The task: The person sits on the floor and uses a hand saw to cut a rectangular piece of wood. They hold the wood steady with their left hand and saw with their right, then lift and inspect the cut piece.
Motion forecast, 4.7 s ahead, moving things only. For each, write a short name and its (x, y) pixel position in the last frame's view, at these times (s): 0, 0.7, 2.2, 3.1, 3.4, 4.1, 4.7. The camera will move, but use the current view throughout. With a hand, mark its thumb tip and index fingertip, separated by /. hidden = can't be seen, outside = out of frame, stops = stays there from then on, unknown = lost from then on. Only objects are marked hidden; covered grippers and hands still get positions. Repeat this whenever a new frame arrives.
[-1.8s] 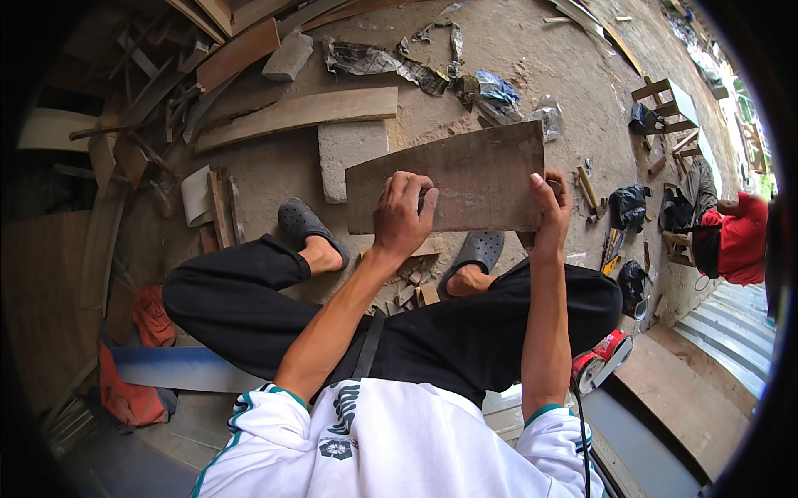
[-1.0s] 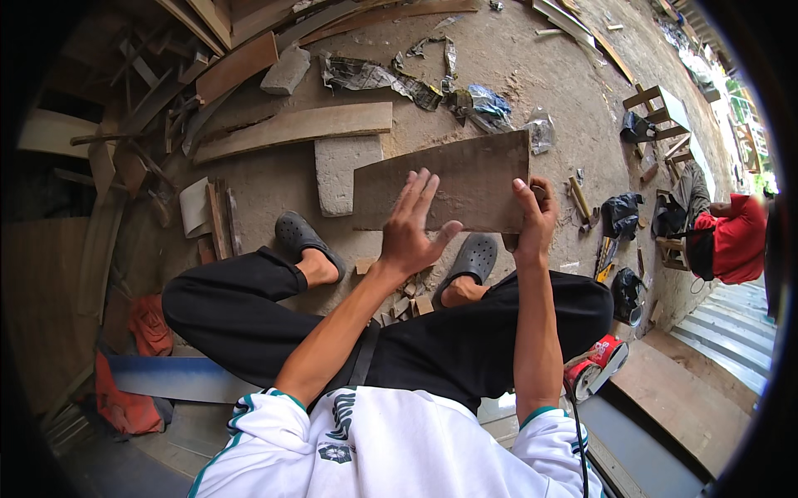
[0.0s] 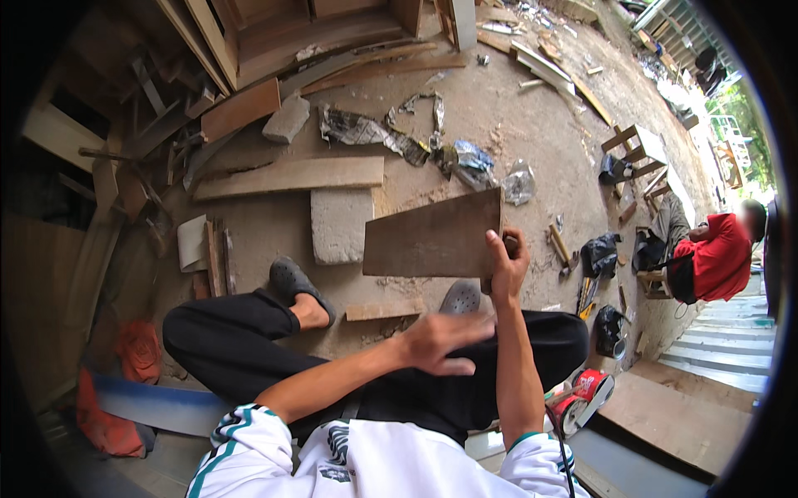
rectangular wooden board: (436, 237) (390, 214) (353, 240) (353, 236) stops
hand saw with wooden handle: (509, 245) (508, 236) (494, 236) (462, 229) (451, 228) (443, 232) (447, 215)
left hand: (474, 356)/(481, 305) (363, 211)/(349, 203) (347, 258)/(349, 254) (354, 259)/(352, 241) (350, 255)/(343, 234) (334, 253)/(310, 232) (338, 241)/(321, 211)
right hand: (491, 233)/(497, 236) (529, 209)/(522, 217) (494, 230)/(493, 231) (456, 238)/(458, 232) (458, 248)/(481, 217) (446, 264)/(459, 240) (480, 227)/(487, 221)

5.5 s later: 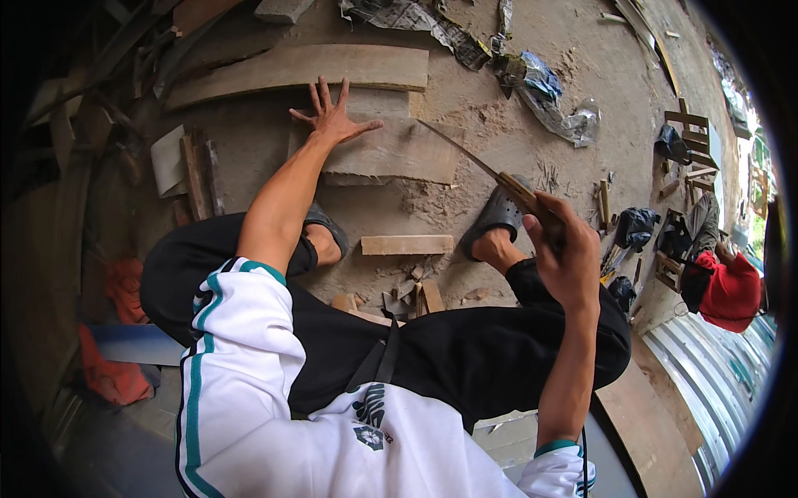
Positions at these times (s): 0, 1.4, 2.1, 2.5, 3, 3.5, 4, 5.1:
hand saw with wooden handle: (501, 179) (520, 172) (526, 178) (535, 184) (559, 181) (561, 181) (556, 195) (519, 196)
right hand: (529, 219)/(541, 198) (548, 214)/(559, 197) (549, 221)/(562, 203) (557, 226)/(570, 209) (575, 228)/(589, 213) (576, 230)/(590, 213) (567, 240)/(580, 224) (535, 242)/(547, 224)

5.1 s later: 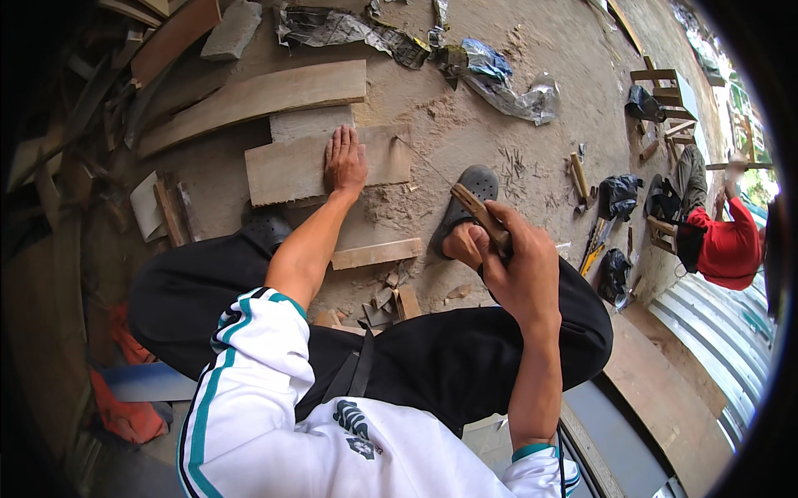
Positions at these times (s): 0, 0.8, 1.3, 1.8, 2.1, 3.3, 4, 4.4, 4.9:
hand saw with wooden handle: (454, 188) (451, 194) (446, 209) (404, 219) (404, 221) (400, 244) (427, 235) (435, 234) (434, 232)
left hand: (362, 146)/(352, 128) (362, 147)/(352, 129) (363, 146)/(353, 129) (362, 146)/(353, 128) (362, 145)/(352, 127) (363, 142)/(350, 124) (358, 142)/(362, 117) (361, 145)/(378, 117) (367, 142)/(381, 117)
right hand: (478, 232)/(490, 211) (471, 241)/(485, 213) (471, 260)/(483, 240) (413, 269)/(430, 247) (411, 272)/(428, 249) (406, 298)/(423, 273) (435, 290)/(452, 267) (443, 287)/(458, 265) (442, 285)/(458, 263)

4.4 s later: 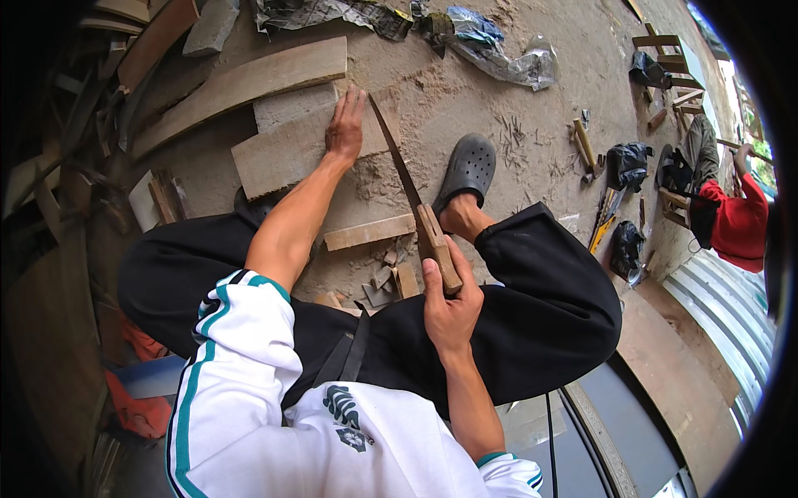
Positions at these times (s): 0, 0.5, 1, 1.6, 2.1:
hand saw with wooden handle: (418, 205) (416, 203) (463, 197) (431, 201) (417, 181)
left hand: (347, 122)/(361, 92) (353, 119)/(365, 92) (381, 102)/(363, 89) (376, 105)/(360, 90) (374, 106)/(361, 91)
right hand: (428, 262)/(446, 238) (427, 260)/(445, 236) (464, 266)/(481, 245) (440, 258)/(458, 234) (425, 232)/(442, 208)

